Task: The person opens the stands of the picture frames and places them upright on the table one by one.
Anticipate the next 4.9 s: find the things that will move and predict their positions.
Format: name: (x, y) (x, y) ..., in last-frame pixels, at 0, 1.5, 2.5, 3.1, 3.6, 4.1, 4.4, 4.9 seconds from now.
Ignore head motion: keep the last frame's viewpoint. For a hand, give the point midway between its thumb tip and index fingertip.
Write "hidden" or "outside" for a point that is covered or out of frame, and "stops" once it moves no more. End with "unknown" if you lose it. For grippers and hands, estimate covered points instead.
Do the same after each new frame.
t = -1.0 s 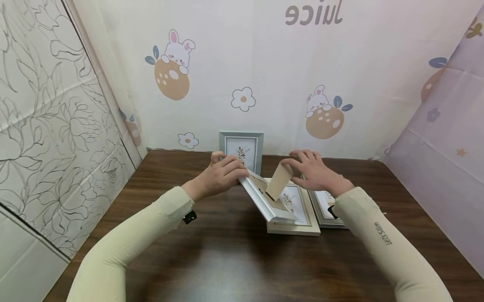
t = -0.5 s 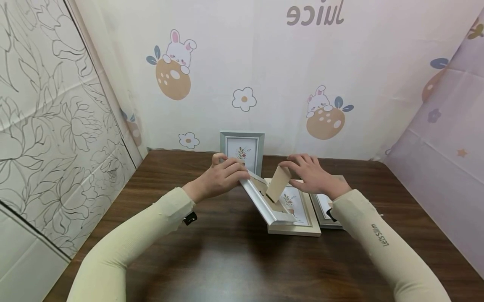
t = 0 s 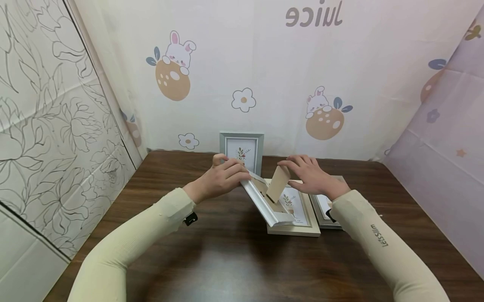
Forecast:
white picture frame: (265, 199) (259, 196) (254, 184) (249, 187) (248, 191) stops
left hand: (256, 181) (250, 177) (248, 166) (247, 160) stops
right hand: (292, 174) (329, 178) (328, 182) (324, 188) (316, 194) (298, 194) (287, 193) (279, 194)

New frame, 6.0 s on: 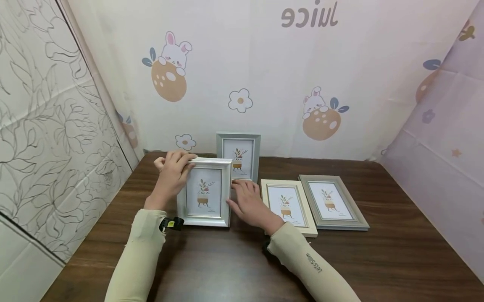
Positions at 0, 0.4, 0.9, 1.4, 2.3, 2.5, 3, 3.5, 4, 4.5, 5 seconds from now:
left hand: (202, 161) (195, 161) (192, 163) (191, 163) (206, 161) (214, 163) (236, 171) (261, 188) (272, 199) (276, 201) (279, 205)
right hand: (236, 194) (229, 194) (228, 195) (228, 194) (257, 192) (266, 192) (287, 192) (303, 193) (307, 195) (305, 189) (303, 186)

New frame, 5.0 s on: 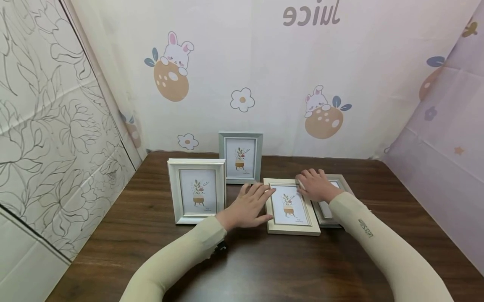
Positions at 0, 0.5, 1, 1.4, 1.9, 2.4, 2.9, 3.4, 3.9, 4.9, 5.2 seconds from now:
cream picture frame: (290, 206) (290, 206) (290, 205) (290, 204) (293, 202) (294, 203) (296, 205) (296, 206) (292, 205) (292, 192) (291, 188)
right hand: (305, 184) (301, 184) (301, 185) (303, 182) (309, 176) (314, 175) (317, 175) (317, 178) (313, 173) (307, 172) (312, 172)

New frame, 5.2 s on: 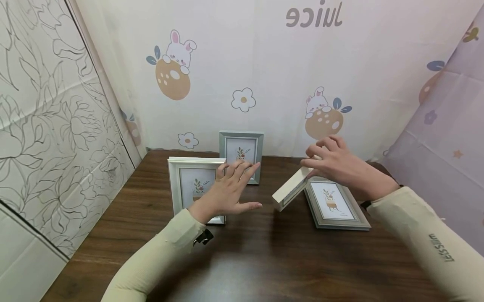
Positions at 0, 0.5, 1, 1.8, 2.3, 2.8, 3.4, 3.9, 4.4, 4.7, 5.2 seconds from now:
cream picture frame: (293, 188) (298, 181) (294, 176) (293, 179) (293, 182) (292, 186) (291, 188) (291, 190) (291, 192) stops
left hand: (268, 186) (268, 185) (259, 177) (261, 174) (271, 177) (277, 182) (278, 186) (278, 186) (273, 184) stops
right hand: (313, 173) (327, 169) (328, 167) (331, 169) (332, 172) (331, 177) (331, 178) (330, 179) (331, 182) stops

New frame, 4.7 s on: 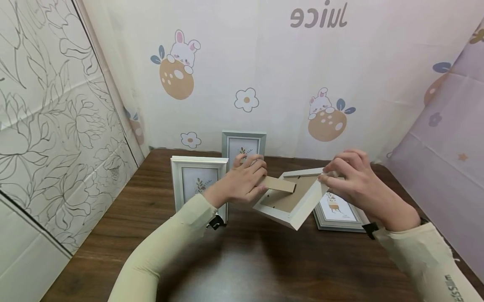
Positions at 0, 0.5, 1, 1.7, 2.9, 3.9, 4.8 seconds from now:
cream picture frame: (292, 195) (293, 195) (292, 194) (296, 190) (308, 181) (288, 190) (279, 193)
left hand: (273, 182) (275, 184) (276, 184) (273, 177) (265, 171) (287, 170) (282, 166)
right hand: (333, 183) (333, 184) (332, 183) (332, 178) (335, 162) (313, 168) (304, 168)

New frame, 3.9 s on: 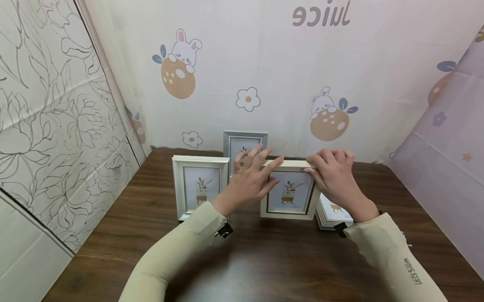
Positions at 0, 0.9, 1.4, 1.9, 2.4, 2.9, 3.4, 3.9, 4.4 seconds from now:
cream picture frame: (290, 190) (281, 193) (272, 192) (267, 190) stops
left hand: (289, 170) (284, 166) (275, 163) (270, 161) (267, 164) (266, 164) (272, 164) (286, 175) (299, 197)
right hand: (315, 168) (306, 168) (295, 166) (290, 165) (288, 165) (288, 166) (292, 161) (321, 157) (339, 167)

